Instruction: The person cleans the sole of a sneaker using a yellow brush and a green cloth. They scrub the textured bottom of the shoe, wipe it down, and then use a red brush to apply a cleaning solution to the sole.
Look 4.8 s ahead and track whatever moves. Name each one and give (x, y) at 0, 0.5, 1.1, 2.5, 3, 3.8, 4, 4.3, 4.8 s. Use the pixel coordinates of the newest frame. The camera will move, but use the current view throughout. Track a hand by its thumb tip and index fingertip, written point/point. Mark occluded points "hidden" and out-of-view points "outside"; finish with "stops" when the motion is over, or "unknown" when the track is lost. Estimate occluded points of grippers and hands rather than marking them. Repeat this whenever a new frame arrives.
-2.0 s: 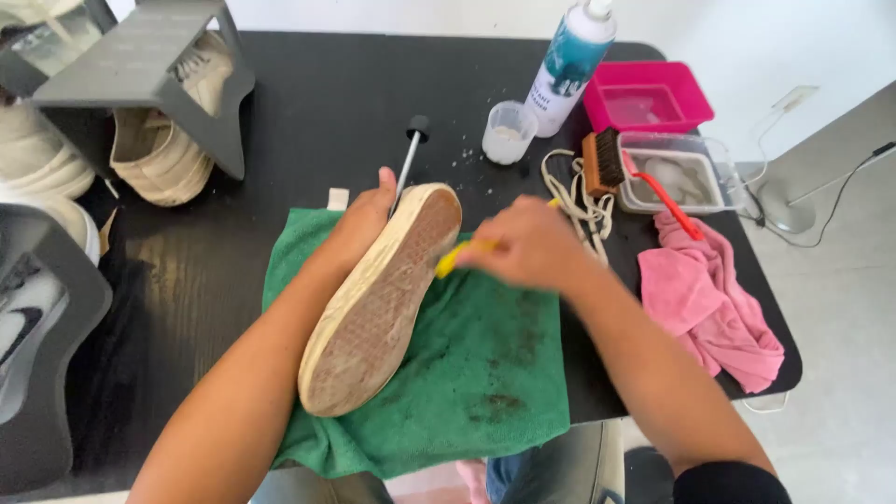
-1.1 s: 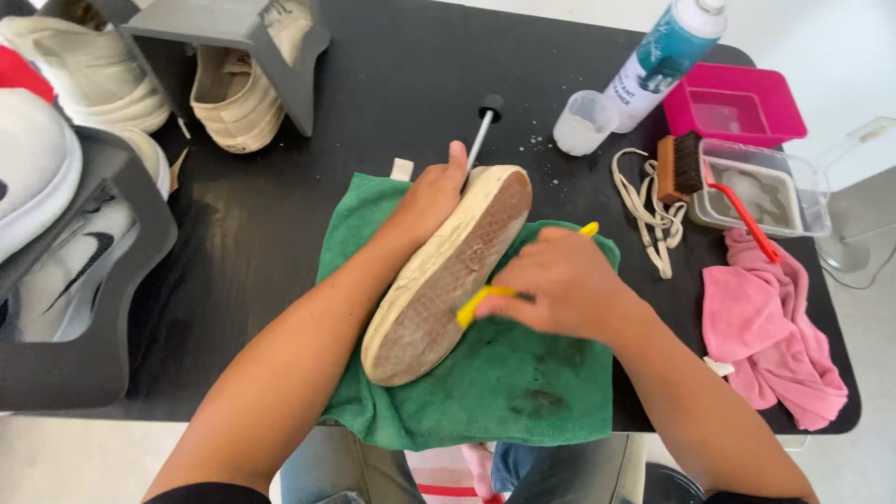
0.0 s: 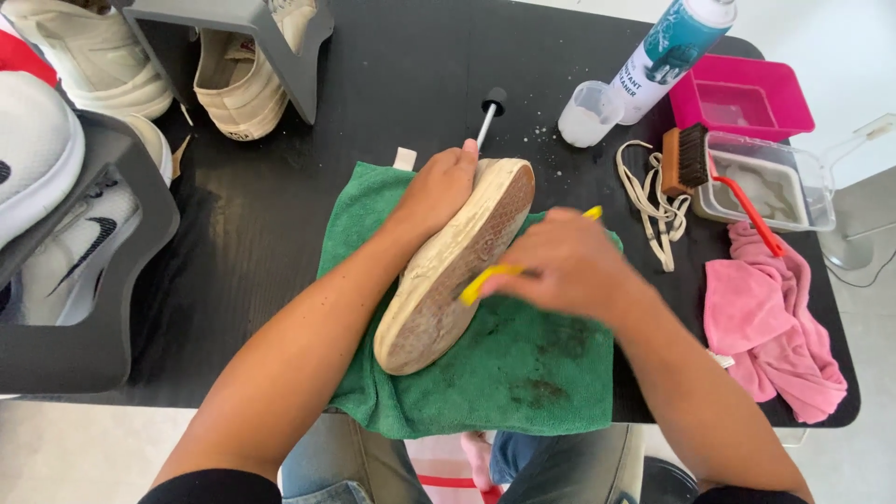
yellow brush: (525, 260) (515, 264) (535, 231) (486, 314) (498, 304) (493, 304) (523, 262) (512, 273) (518, 238)
right hand: (477, 289)/(502, 279) (475, 290)/(492, 281) (493, 250)/(515, 242) (441, 352)/(461, 335) (444, 342)/(477, 324) (448, 348)/(484, 327) (482, 288)/(514, 277) (469, 321)/(494, 304) (480, 254)/(509, 249)

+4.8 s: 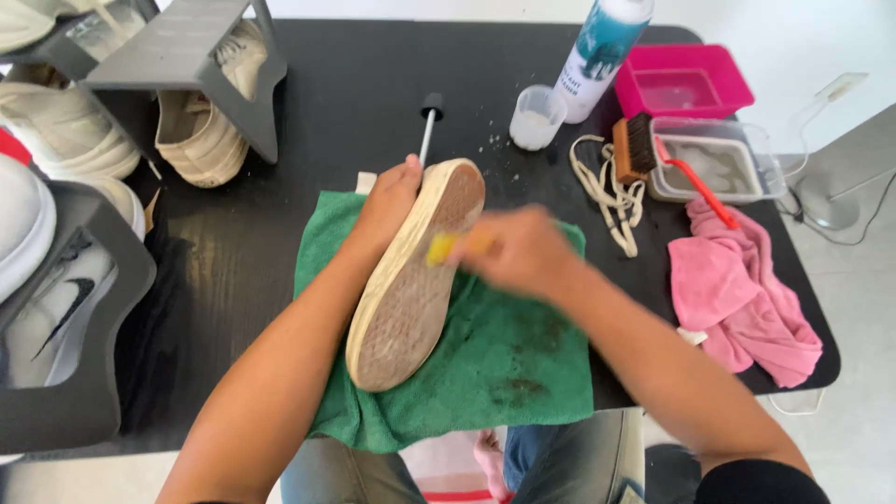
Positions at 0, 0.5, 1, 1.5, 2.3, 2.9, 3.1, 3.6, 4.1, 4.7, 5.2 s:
cream sneaker with brown sole and shoe tree: (416, 276) (412, 279) (401, 276) (403, 280) (368, 273) (394, 266) (398, 259) (393, 235) (339, 239) (339, 241) (314, 237)
yellow brush: (483, 245) (515, 184) (528, 189) (515, 193) (785, 185) (777, 190) stops
green cloth: (469, 340) (469, 340) (469, 340) (469, 340) (469, 340) (469, 340) (469, 340) (469, 340) (449, 331) (477, 406) (848, 450)
left hand: (415, 156)/(433, 178) (425, 160)/(436, 174) (418, 157)/(422, 168) (428, 158)/(429, 167) (392, 167)/(403, 171) (387, 150)/(396, 196) (381, 141)/(390, 192) (342, 121)/(376, 173) (240, 134)/(297, 157) (218, 136)/(278, 168) (166, 104)/(221, 177)
right hand: (443, 265)/(472, 256) (493, 179)/(512, 201) (501, 180)/(520, 206) (480, 185)/(506, 210) (756, 167)/(766, 165) (736, 198)/(714, 208) (554, 331)/(574, 314) (551, 445)/(595, 420) (555, 445)/(576, 420) (654, 487)/outside outside

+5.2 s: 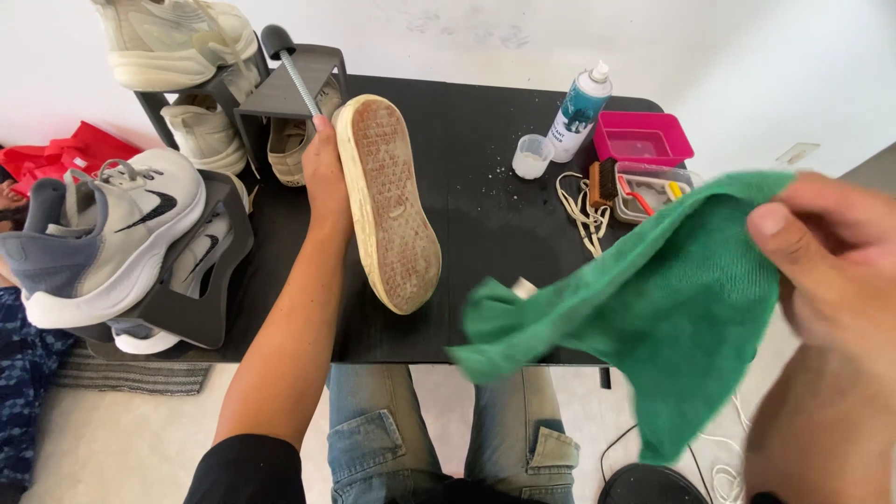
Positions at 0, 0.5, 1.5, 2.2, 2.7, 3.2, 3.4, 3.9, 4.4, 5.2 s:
cream sneaker with brown sole and shoe tree: (386, 204) (403, 203) (425, 197) (418, 203) (437, 167) (448, 175) (446, 165) (465, 184) (465, 197) (454, 189)
green cloth: (658, 287) (703, 197) (632, 146) (771, 140) (680, 211) (496, 198) (458, 197) (475, 221) (481, 241) (467, 246)
left hand: (322, 119)/(339, 163) (347, 107)/(372, 150) (390, 98)/(392, 144) (368, 106)/(377, 151) (384, 89)/(406, 130) (413, 116)/(434, 128) (450, 107)/(448, 152) (460, 140)/(467, 162) (453, 159)/(465, 164) (449, 136)/(448, 180)
right hand: (746, 225)/(741, 199) outside (685, 124)/(743, 66) (863, 88)/outside (666, 90)/(732, 46) (484, 124)/(518, 72) (460, 140)/(496, 90) (480, 163)/(483, 141) (484, 167)/(483, 165) (498, 167)/(483, 188)

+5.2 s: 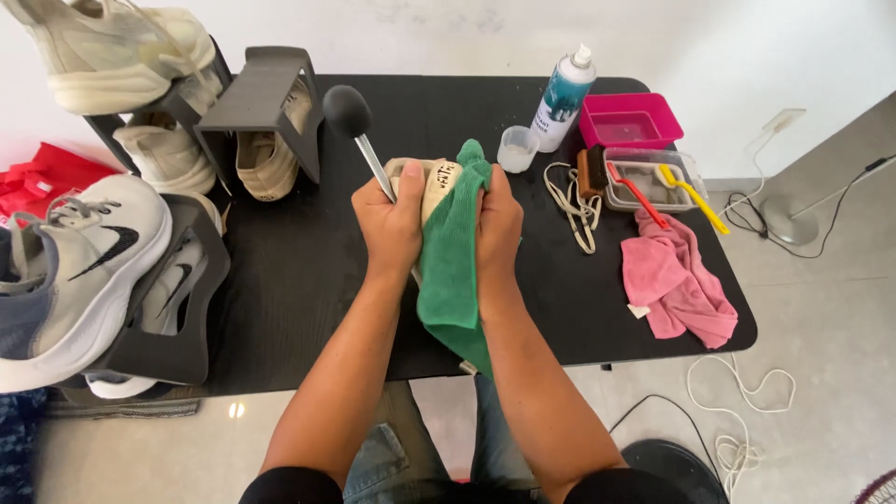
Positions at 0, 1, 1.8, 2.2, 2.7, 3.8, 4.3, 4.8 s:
cream sneaker with brown sole and shoe tree: (434, 207) (426, 212) (407, 179) (406, 187) (384, 179) (395, 186) (405, 199) (429, 208)
green cloth: (454, 259) (458, 268) (434, 234) (455, 241) (427, 227) (450, 206) (547, 160) (472, 197)
left hand: (423, 152)/(426, 199) (403, 130)/(413, 181) (383, 98)/(387, 138) (359, 126)/(400, 135) (344, 124)/(389, 129) (339, 139)/(401, 131) (345, 141)/(408, 138) (372, 159)/(432, 160)
right hand: (479, 180)/(465, 202) (440, 265)/(464, 233) (427, 235)/(422, 213) (482, 197)/(478, 186) (421, 231)/(412, 201) (504, 168)/(499, 164) (595, 131)/(613, 111) (480, 169)/(479, 171)

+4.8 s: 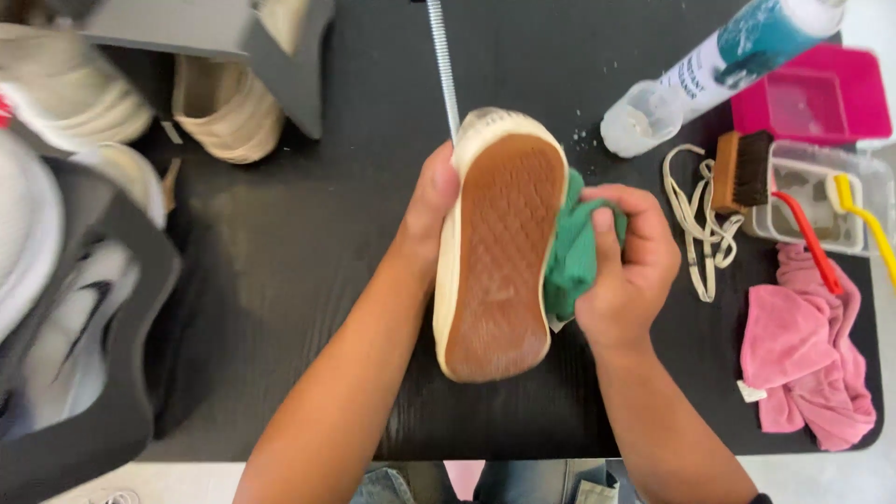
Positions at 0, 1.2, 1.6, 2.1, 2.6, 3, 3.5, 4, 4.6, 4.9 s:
cream sneaker with brown sole and shoe tree: (498, 249) (513, 255) (513, 256) (514, 259) (488, 235) (486, 236) (476, 260) (424, 277) (376, 429) (377, 438)
green cloth: (577, 245) (594, 276) (593, 276) (593, 275) (554, 228) (552, 280) (553, 341) outside (605, 407) (603, 410)
left hand: (412, 148)/(515, 157) (450, 180)/(542, 161) (452, 179)/(543, 161) (457, 179)/(534, 162) (450, 124)/(535, 141) (452, 115)/(509, 139) (426, 129)/(472, 169) (311, 119)/(450, 154) (255, 315)/(411, 294) (245, 327)/(403, 307)
right hand: (607, 205)/(596, 197) (607, 252)/(609, 236) (607, 253)/(610, 238) (607, 253)/(611, 239) (562, 213)/(570, 179) (476, 294)/(462, 270) (491, 428)/(466, 418) outside (626, 380)/(603, 346) (587, 370)/(580, 358)

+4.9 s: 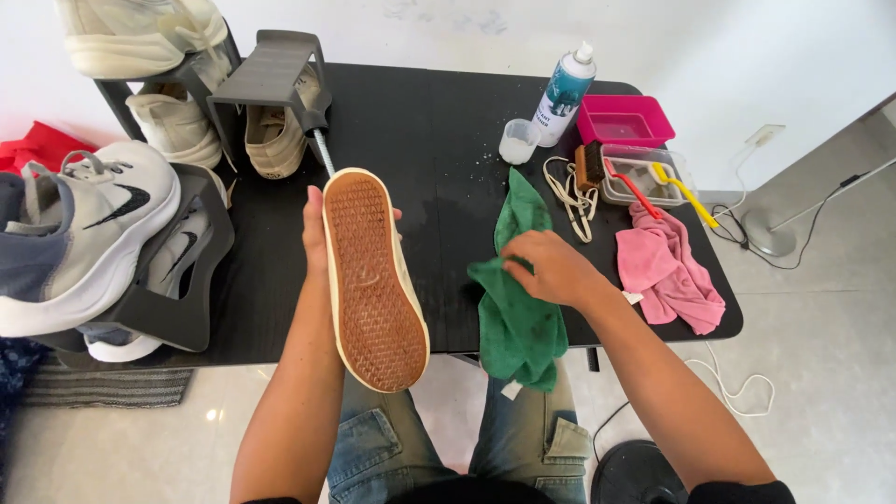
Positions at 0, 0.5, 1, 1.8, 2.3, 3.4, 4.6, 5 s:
cream sneaker with brown sole and shoe tree: (372, 280) (299, 309) (297, 299) (321, 264) (394, 265) (410, 210) (438, 207) (439, 209)
green cloth: (522, 291) (533, 315) (485, 281) (455, 278) (477, 283) (471, 273) (468, 259) (468, 259)
left hand: (306, 187)/(382, 199) (200, 210)/(296, 215) (194, 200)/(306, 205) (236, 173)/(323, 184) (357, 173)/(406, 201) (380, 117)/(424, 146) (395, 133)/(445, 156) (399, 130)/(445, 152)
right hand: (506, 266)/(502, 262) (594, 230)/(606, 233) (558, 192)/(569, 168) (455, 227)/(460, 212) (570, 256)/(574, 254) (584, 325)/(588, 294) (632, 199)/(626, 180) (633, 203)/(630, 180)

